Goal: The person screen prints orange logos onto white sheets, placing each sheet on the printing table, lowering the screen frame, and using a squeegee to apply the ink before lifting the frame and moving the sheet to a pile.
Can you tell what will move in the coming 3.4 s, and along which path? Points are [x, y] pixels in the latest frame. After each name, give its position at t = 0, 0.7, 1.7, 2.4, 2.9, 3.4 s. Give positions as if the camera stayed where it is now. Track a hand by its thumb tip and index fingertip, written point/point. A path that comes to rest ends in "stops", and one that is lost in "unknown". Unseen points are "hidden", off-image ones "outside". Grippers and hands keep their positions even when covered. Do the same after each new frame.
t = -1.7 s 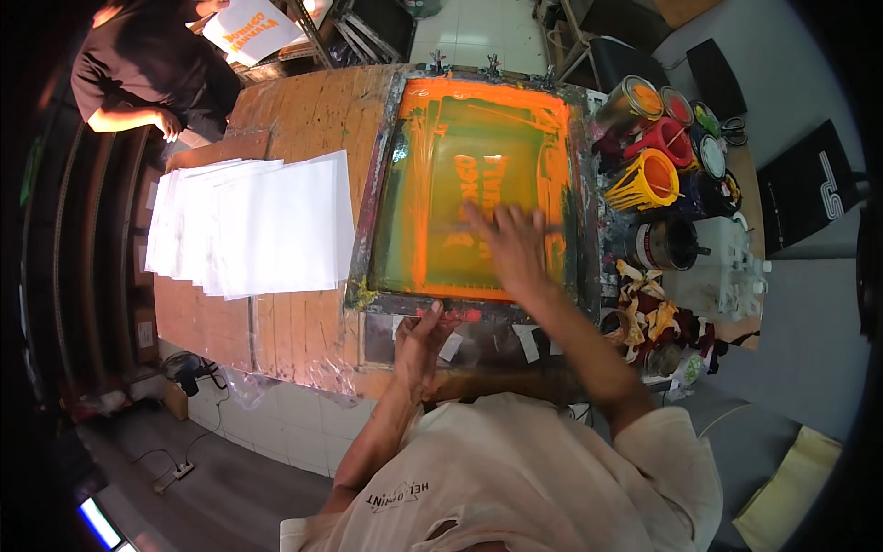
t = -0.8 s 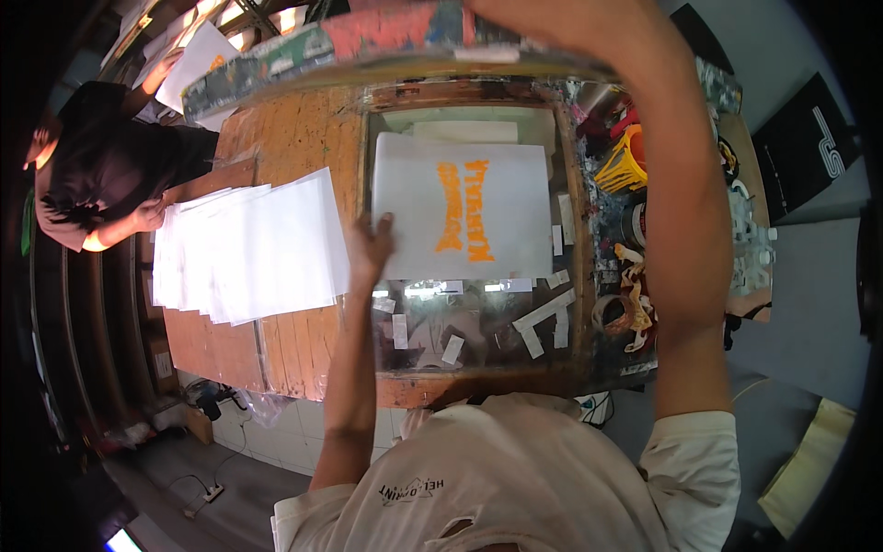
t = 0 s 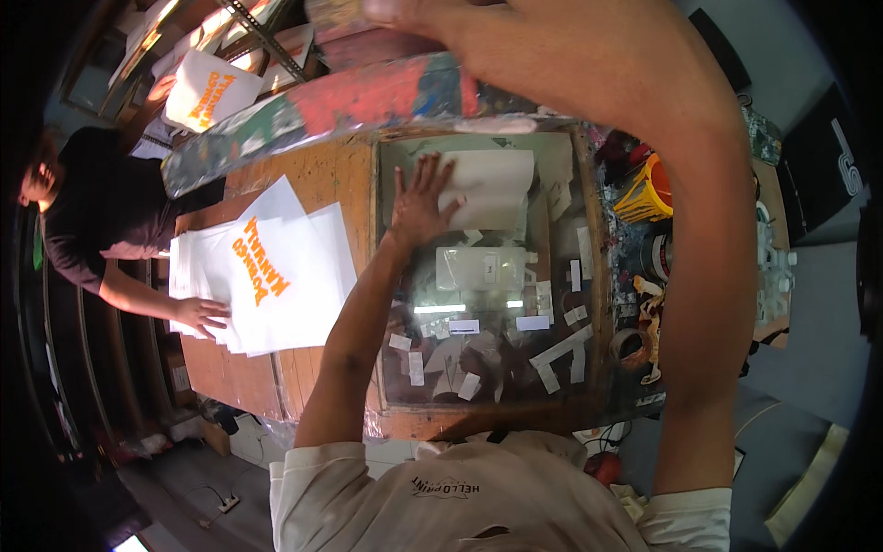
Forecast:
screen printing frame with orange ink: [414, 103] [344, 135] [437, 114] [375, 133] [427, 100] [409, 124]
wooden squeegee: [400, 30] [449, 31] [446, 91] [458, 45] outside hidden
white sheet: [328, 255] [328, 255] [328, 255] [328, 255] [297, 293] [391, 252]
left hand: [457, 192]/[441, 157] [531, 235]/[541, 202] [523, 194]/[500, 169] [445, 250]/[414, 223] [361, 309]/[348, 299] [450, 278]/[433, 250]
right hand: [424, 12]/[514, 34] [425, 30]/[465, 5] [428, 106]/[468, 38] [447, 38]/[488, 13] outside outside/[494, 2]

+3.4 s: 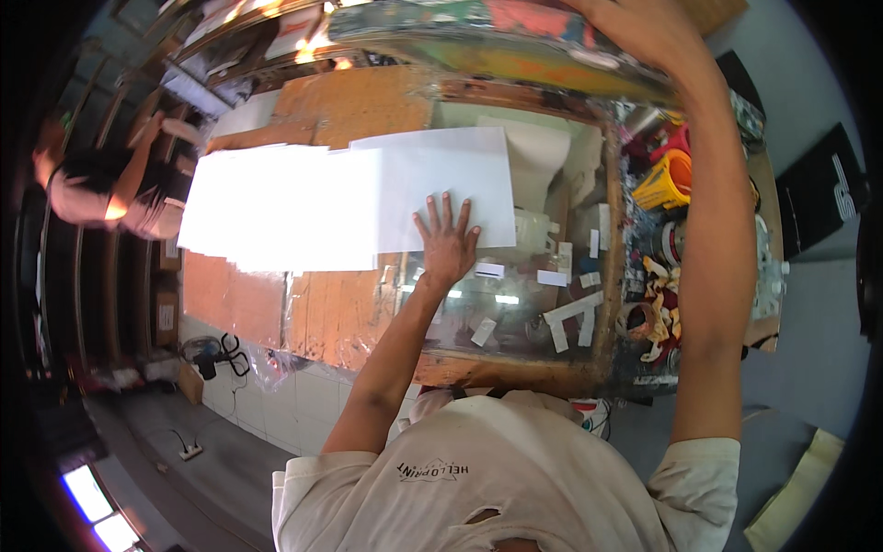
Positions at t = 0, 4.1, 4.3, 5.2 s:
screen printing frame with orange ink: [517, 52] hidden [513, 63] [518, 191]
white sheet: [432, 189] [547, 197] [551, 201] hidden
left hand: [477, 230]/[465, 202] [540, 304]/[536, 269] [540, 302]/[539, 268] [459, 293]/[473, 299]

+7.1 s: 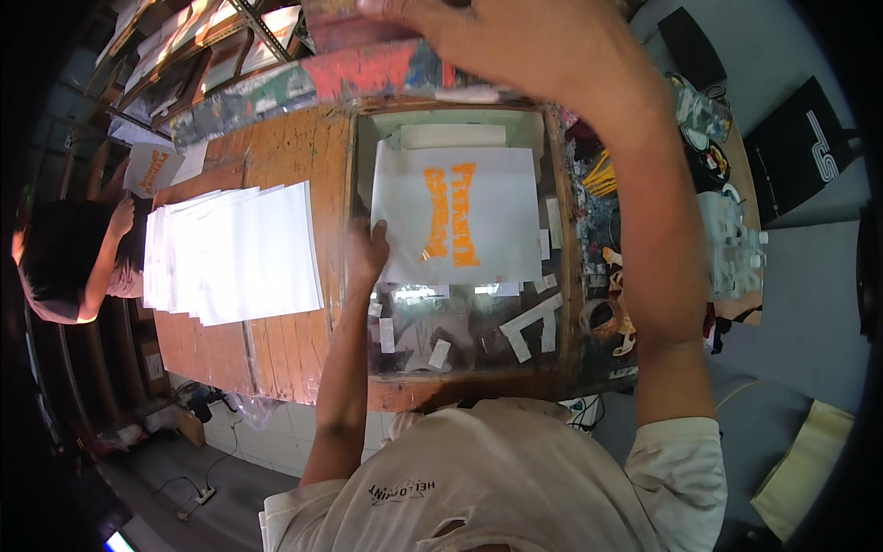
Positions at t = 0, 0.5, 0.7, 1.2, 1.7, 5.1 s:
screen printing frame with orange ink: [428, 80] [386, 50] [403, 63] [382, 84] [390, 80] hidden
wooden squeegee: [379, 25] outside outside outside hidden hidden
white sheet: [457, 215] [222, 271] [187, 280] [187, 280] [187, 280] hidden
white sheet: [265, 253] [265, 253] [265, 253] [283, 265] [343, 262] [447, 219]
left hand: [383, 223]/[373, 227] [292, 282]/[268, 277] [368, 309]/[344, 294] [335, 290]/[334, 294] [401, 257]/[382, 236] [500, 307]/[490, 273]
right hand: outside/[448, 21] outside outside outside outside unknown

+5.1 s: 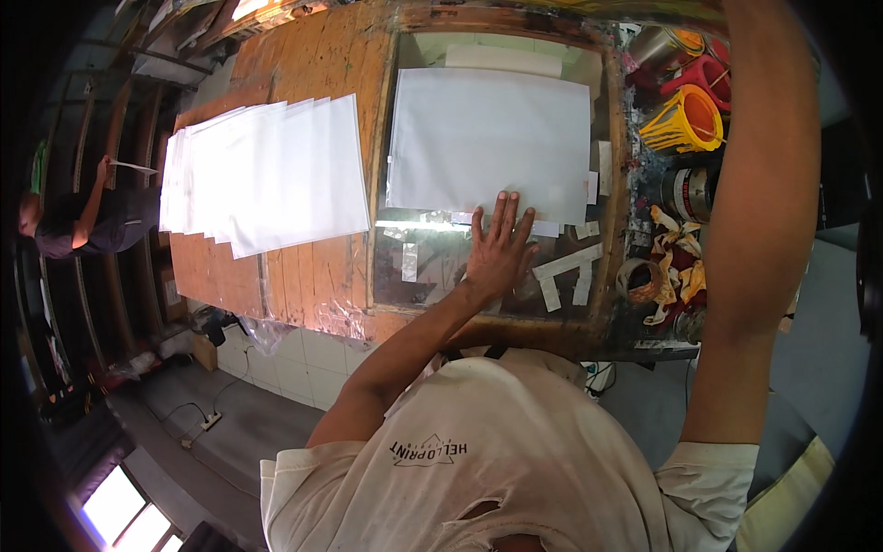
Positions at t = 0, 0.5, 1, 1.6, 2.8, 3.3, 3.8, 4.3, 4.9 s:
screen printing frame with orange ink: hidden hidden outside [500, 129] [489, 127] [485, 116] [478, 6] outside outside
wooden squeegee: hidden hidden hidden [497, 201] [521, 48] [502, 204] outside hidden hidden
white sheet: [490, 145] [491, 145] [493, 145] hidden hidden hidden [495, 140] [305, 134] outside

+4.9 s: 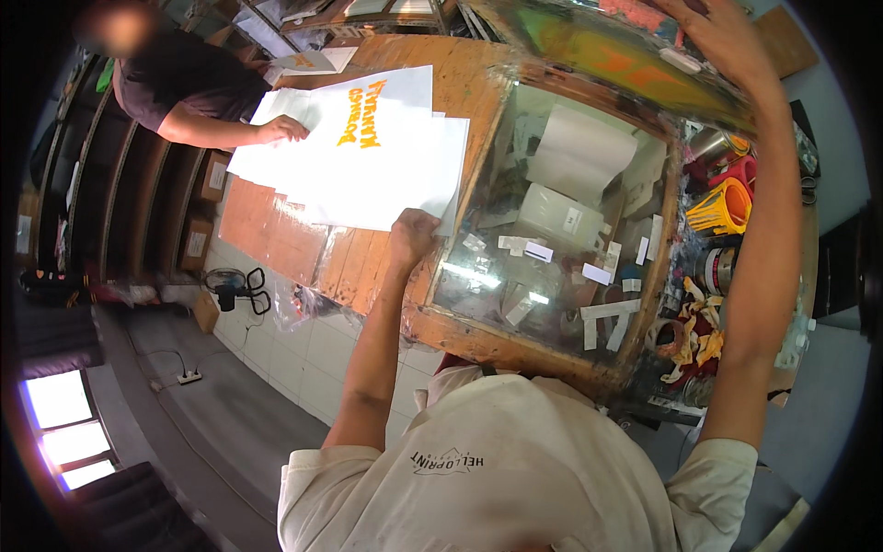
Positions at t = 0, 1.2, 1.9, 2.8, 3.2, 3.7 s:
screen printing frame with orange ink: [614, 52] [618, 51] [650, 63] [645, 47] [623, 47] [644, 64]
white sheet: [407, 179] [577, 179] [593, 167] [550, 146] stops
left hand: [431, 221]/[432, 221] [589, 261]/[595, 227] [570, 255]/[582, 223] [642, 150]/[630, 127] [626, 203]/[638, 181] [636, 209]/[647, 186]
right hand: outside/[676, 14] outside [669, 5]/[678, 15] [669, 27]/[673, 32] [656, 26]/[664, 33] [683, 51]/[688, 55]

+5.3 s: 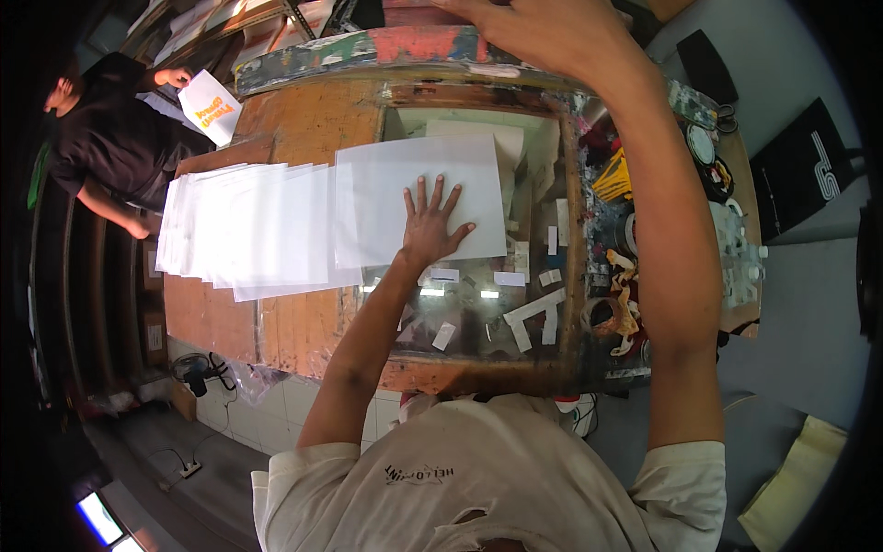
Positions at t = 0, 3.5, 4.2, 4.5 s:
screen printing frame with orange ink: [462, 58] [463, 82] [473, 87] [472, 183]
wooden squeegee: [439, 12] hidden hidden [480, 251]
white sheet: [419, 200] [485, 202] [484, 217] hidden
left hand: [472, 225]/[457, 185] [504, 299]/[493, 265] [505, 290]/[494, 258] [389, 300]/[411, 270]
right hand: outside/[492, 11] outside outside/[483, 0] [462, 250]/[452, 206]

